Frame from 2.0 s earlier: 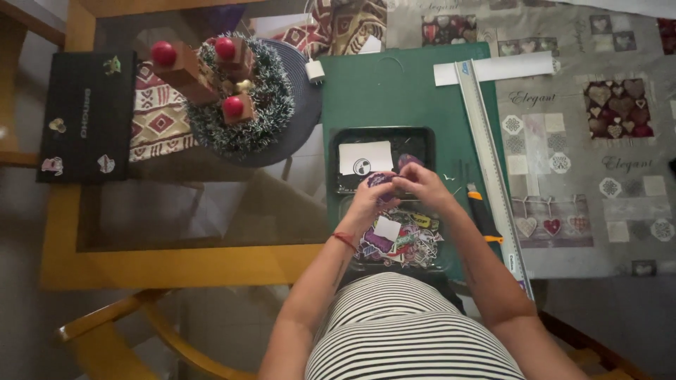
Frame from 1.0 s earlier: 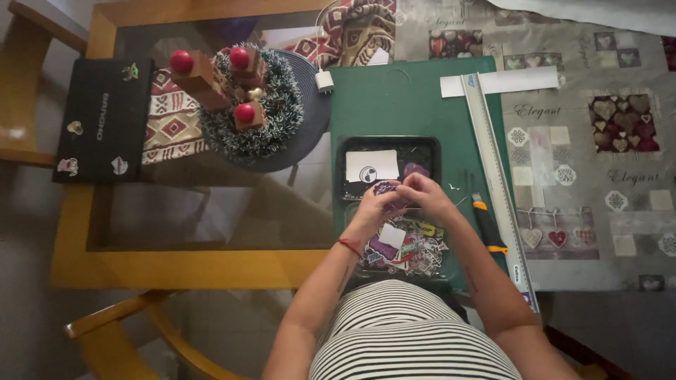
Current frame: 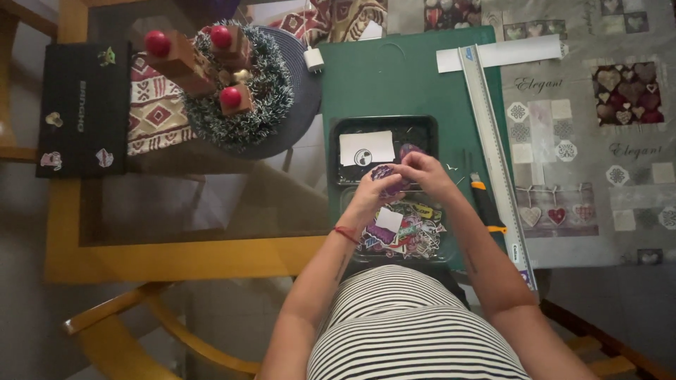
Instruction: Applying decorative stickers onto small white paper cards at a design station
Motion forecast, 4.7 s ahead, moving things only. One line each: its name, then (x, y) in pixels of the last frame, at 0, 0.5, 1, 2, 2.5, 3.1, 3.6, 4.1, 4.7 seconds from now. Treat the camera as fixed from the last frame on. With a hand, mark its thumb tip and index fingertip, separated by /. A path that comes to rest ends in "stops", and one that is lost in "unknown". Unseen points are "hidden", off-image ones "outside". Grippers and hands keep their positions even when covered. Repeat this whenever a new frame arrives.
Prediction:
purple sticker: hidden hidden (402, 166) (403, 147) stops
left hand: (404, 178)/(398, 167) (393, 177)/(388, 169) (394, 175)/(391, 163) (401, 177)/(397, 169) (398, 175)/(392, 165) (394, 177)/(386, 167) (384, 173)/(376, 163) (384, 173)/(376, 164) (391, 174)/(384, 163)
right hand: (392, 170)/(397, 171) (423, 151)/(425, 141) (407, 157)/(408, 167) (397, 172)/(403, 173) (408, 164)/(404, 164) (407, 162)/(405, 160) (411, 174)/(406, 169) (422, 158)/(425, 143) (393, 180)/(399, 181)

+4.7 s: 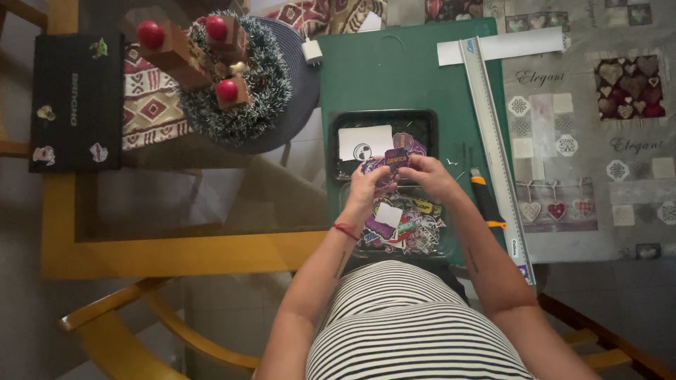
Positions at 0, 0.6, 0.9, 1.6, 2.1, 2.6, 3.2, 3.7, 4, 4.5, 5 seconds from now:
purple sticker with yellow lettering: (396, 158) (412, 156) (412, 151) hidden hidden hidden hidden hidden hidden hidden hidden
purple sticker: hidden hidden hidden hidden hidden (385, 170) (409, 160) (415, 157) hidden hidden hidden
left hand: (391, 168)/(384, 158) (390, 169)/(383, 160) (396, 171)/(390, 164) (389, 177)/(388, 163) (400, 172)/(395, 163) (396, 174)/(390, 163) (390, 176)/(392, 162) (389, 177)/(393, 161) (399, 179)/(398, 162) (391, 180)/(392, 164) (401, 174)/(398, 165)
right hand: (392, 175)/(398, 175) (410, 159)/(418, 163) (402, 165)/(407, 170) (429, 147)/(429, 140) (397, 167)/(400, 173) (418, 159)/(414, 157) (415, 159)/(411, 156) (427, 153)/(426, 137) (404, 164)/(404, 162) (416, 149)/(410, 150) (398, 169)/(401, 170)

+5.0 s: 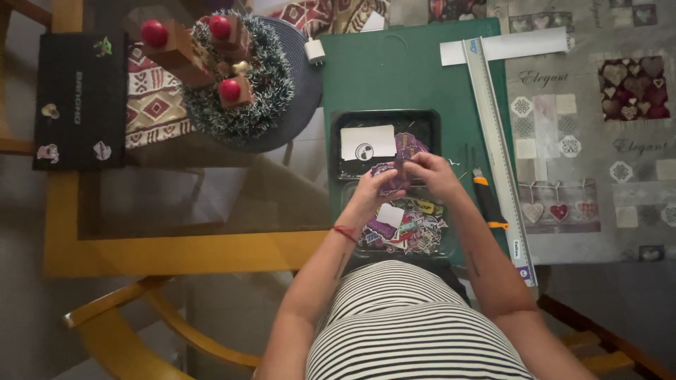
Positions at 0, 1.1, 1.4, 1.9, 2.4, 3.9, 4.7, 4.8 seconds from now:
purple sticker: hidden hidden (404, 166) (415, 146) hidden hidden hidden hidden
left hand: (403, 175)/(400, 166) (396, 176)/(390, 168) (400, 173)/(394, 167) (402, 176)/(395, 167) (390, 178)/(394, 160) (400, 175)/(392, 167) stops
right hand: (400, 169)/(404, 171) (418, 151)/(421, 145) (401, 164)/(405, 168) (397, 175)/(404, 172) (419, 155)/(427, 145) (407, 163)/(408, 162) (400, 173)/(402, 171) (397, 173)/(403, 171)

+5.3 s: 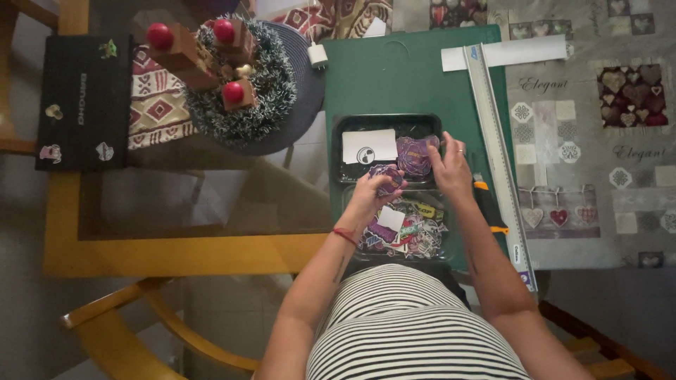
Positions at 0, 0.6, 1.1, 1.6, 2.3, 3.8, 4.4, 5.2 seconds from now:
right hand: (430, 151)/(444, 135) (395, 173)/(395, 172) (415, 159)/(412, 151) (398, 169)/(398, 165) (422, 157)/(426, 141) (393, 178)/(399, 172) (416, 164)/(428, 144) (419, 157)/(432, 139)

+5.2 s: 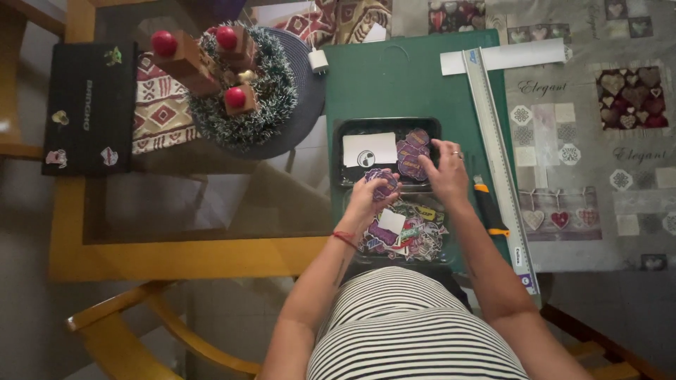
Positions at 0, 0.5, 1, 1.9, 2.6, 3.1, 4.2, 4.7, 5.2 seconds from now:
left hand: (390, 182)/(389, 170) (405, 180)/(399, 172) (397, 181)/(391, 172) (403, 177)/(398, 172) (388, 184)/(393, 171) (405, 181)/(400, 173) (398, 177)/(393, 170) (397, 177)/(397, 168) (404, 177)/(400, 175)
right hand: (419, 160)/(432, 142) (398, 176)/(401, 177) (417, 159)/(416, 156) (402, 175)/(400, 165) (415, 158)/(415, 153) (396, 177)/(400, 172) (404, 168)/(403, 170) (411, 159)/(413, 159) (392, 171)/(394, 170)

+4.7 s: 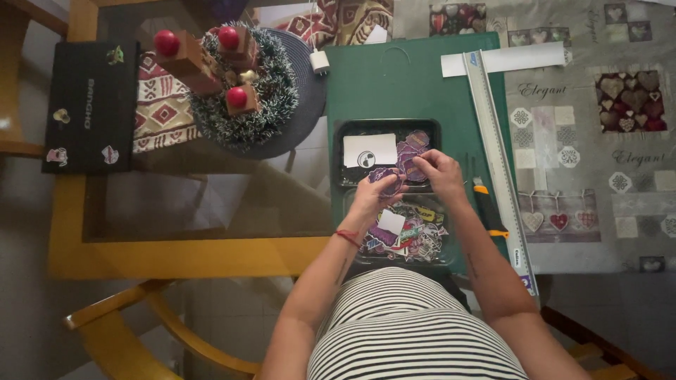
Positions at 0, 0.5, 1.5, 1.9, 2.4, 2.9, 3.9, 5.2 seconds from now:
purple sticker: hidden hidden hidden hidden (403, 175) (414, 163) hidden hidden
right hand: (411, 161)/(414, 160) (392, 172)/(394, 171) (421, 158)/(426, 145) (392, 173)/(397, 171) (392, 178)/(399, 170) (415, 160)/(422, 149) (414, 157)/(414, 159) (408, 163)/(415, 151)

